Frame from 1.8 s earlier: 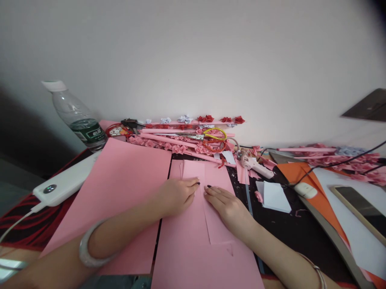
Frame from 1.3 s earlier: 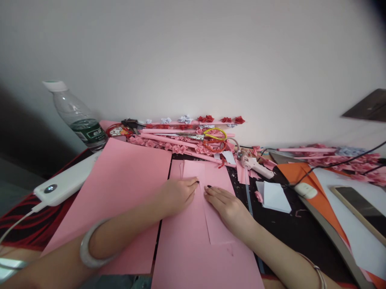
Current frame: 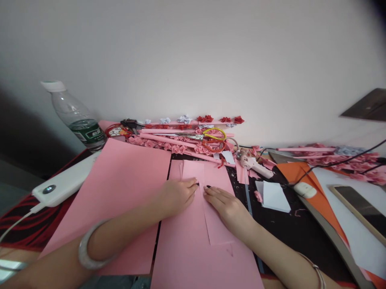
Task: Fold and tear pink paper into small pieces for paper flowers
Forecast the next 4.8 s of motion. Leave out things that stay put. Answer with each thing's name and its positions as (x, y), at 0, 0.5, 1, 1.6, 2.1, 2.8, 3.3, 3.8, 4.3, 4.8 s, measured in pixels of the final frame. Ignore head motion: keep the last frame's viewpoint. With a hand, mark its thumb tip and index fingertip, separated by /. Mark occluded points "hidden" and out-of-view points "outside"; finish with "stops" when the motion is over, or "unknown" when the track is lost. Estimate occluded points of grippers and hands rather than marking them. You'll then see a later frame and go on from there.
pink paper strip: (216, 201) (216, 201) (216, 201) (216, 201) (216, 202) (216, 200) (215, 200) (215, 202) (209, 201) (203, 195)
left hand: (194, 192)/(200, 188) (194, 193)/(199, 188) (194, 193)/(201, 188) (195, 201)/(205, 191) (195, 201)/(203, 190) (194, 200)/(204, 190) (194, 200)/(202, 190) (193, 201)/(204, 190) (202, 191)/(201, 164) (198, 183)/(200, 162)
right hand: (213, 201)/(204, 196) (213, 202)/(203, 197) (213, 202)/(204, 197) (213, 202)/(204, 196) (213, 202)/(204, 196) (216, 206)/(205, 192) (229, 208)/(215, 198) (215, 190)/(220, 191) (212, 186)/(223, 193) (214, 185)/(214, 180)

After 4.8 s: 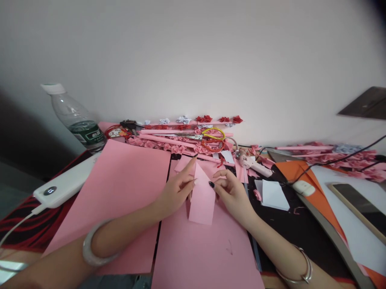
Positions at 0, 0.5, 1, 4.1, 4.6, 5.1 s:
left hand: (197, 182)/(199, 162) (192, 179)/(199, 169) (195, 182)/(203, 173) (200, 184)/(203, 178) (200, 185)/(203, 183) (200, 187)/(203, 186)
right hand: (214, 184)/(213, 180) (246, 166)/(242, 157) (214, 190)/(209, 177) unknown

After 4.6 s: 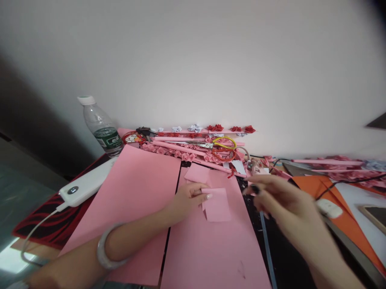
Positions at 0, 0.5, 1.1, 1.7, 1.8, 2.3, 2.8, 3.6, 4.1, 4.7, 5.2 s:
pink paper strip: (217, 204) (217, 208) (217, 210) (219, 223) (220, 224) (220, 227) (221, 226) (218, 229) (219, 233) (218, 226) (211, 211)
left hand: (211, 196)/(214, 194) (211, 198)/(214, 197) (211, 201)/(213, 203) (213, 210)/(218, 211) (214, 210)/(217, 212) (215, 209)/(216, 214) (215, 210)/(217, 215) (213, 212)/(216, 217) (216, 210)/(213, 222) (213, 206)/(214, 211) (204, 195)/(209, 200)
right hand: (248, 196)/(245, 188) (221, 201)/(232, 211) (222, 203)/(232, 211) (225, 204)/(230, 215) (225, 204)/(230, 215) (224, 206)/(230, 217) (223, 205)/(227, 213) (223, 205)/(231, 217) (223, 208)/(232, 219) (224, 205)/(225, 214) (236, 194)/(233, 199)

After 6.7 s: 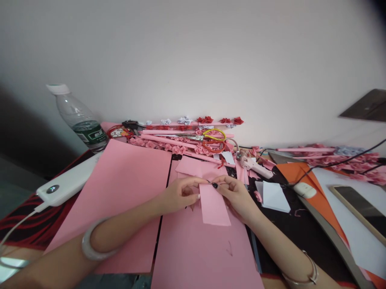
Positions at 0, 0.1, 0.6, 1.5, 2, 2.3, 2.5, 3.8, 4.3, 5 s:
pink paper strip: (213, 203) (213, 203) (211, 206) (208, 177) (206, 187) (205, 189) (205, 196) (205, 207) (215, 195) (208, 206)
left hand: (199, 197)/(208, 184) (198, 196)/(208, 184) (200, 197)/(209, 184) (200, 189)/(194, 163) (197, 188)/(200, 182) (198, 188)/(198, 180) (194, 178)/(196, 177) (197, 190)/(201, 194) (193, 177)/(195, 180) (198, 186)/(204, 182)
right hand: (215, 185)/(214, 184) (215, 185)/(214, 184) (213, 187)/(212, 185) (219, 184)/(220, 174) (214, 191)/(209, 181) (214, 190)/(208, 188) (216, 187)/(212, 190) (216, 189)/(211, 190) (223, 180)/(223, 186) (213, 188)/(209, 187)

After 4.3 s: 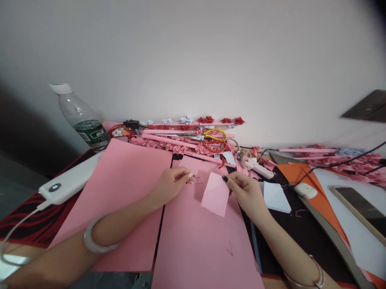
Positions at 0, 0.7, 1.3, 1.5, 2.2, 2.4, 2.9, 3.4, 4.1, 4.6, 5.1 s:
pink paper strip: (215, 194) (209, 206) (205, 203) (206, 203) (207, 201) (210, 194) (205, 206) (203, 186) (210, 190) (208, 190) (207, 192)
left hand: (193, 177)/(196, 180) (199, 186)/(204, 181) (202, 191)/(206, 179) (203, 189)/(207, 189) (196, 183)/(202, 185) (192, 174)/(196, 173) (202, 189)/(205, 193) (193, 176)/(191, 181) (195, 182)/(198, 178) (195, 194)/(195, 194) unknown
right hand: (224, 180)/(224, 186) (214, 187)/(210, 187) (212, 192)/(208, 182) (214, 188)/(210, 189) (219, 189)/(212, 191) (222, 183)/(218, 188) (215, 193)/(205, 193) (216, 186)/(216, 190) (220, 182)/(224, 190) (220, 180)/(220, 184) (222, 182)/(223, 187)

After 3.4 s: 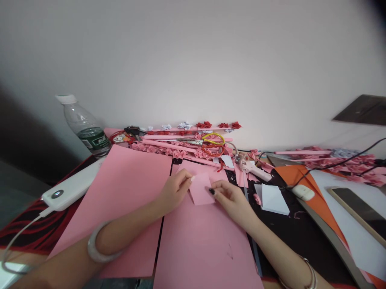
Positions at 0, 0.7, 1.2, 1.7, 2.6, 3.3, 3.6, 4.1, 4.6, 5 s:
pink paper strip: (202, 189) (209, 193) (207, 194) (207, 195) (211, 192) (209, 196) (209, 197) (208, 197) (210, 197) (211, 194)
left hand: (192, 180)/(191, 185) (194, 186)/(197, 182) (195, 197)/(195, 198) unknown
right hand: (214, 189)/(215, 194) (219, 186)/(222, 193) (218, 183)/(219, 187) (221, 185)/(222, 190) (226, 185)/(219, 177) (220, 186)/(224, 194) (221, 186)/(223, 193) (221, 192)/(222, 199) (222, 191)/(228, 203) (222, 189)/(227, 199)

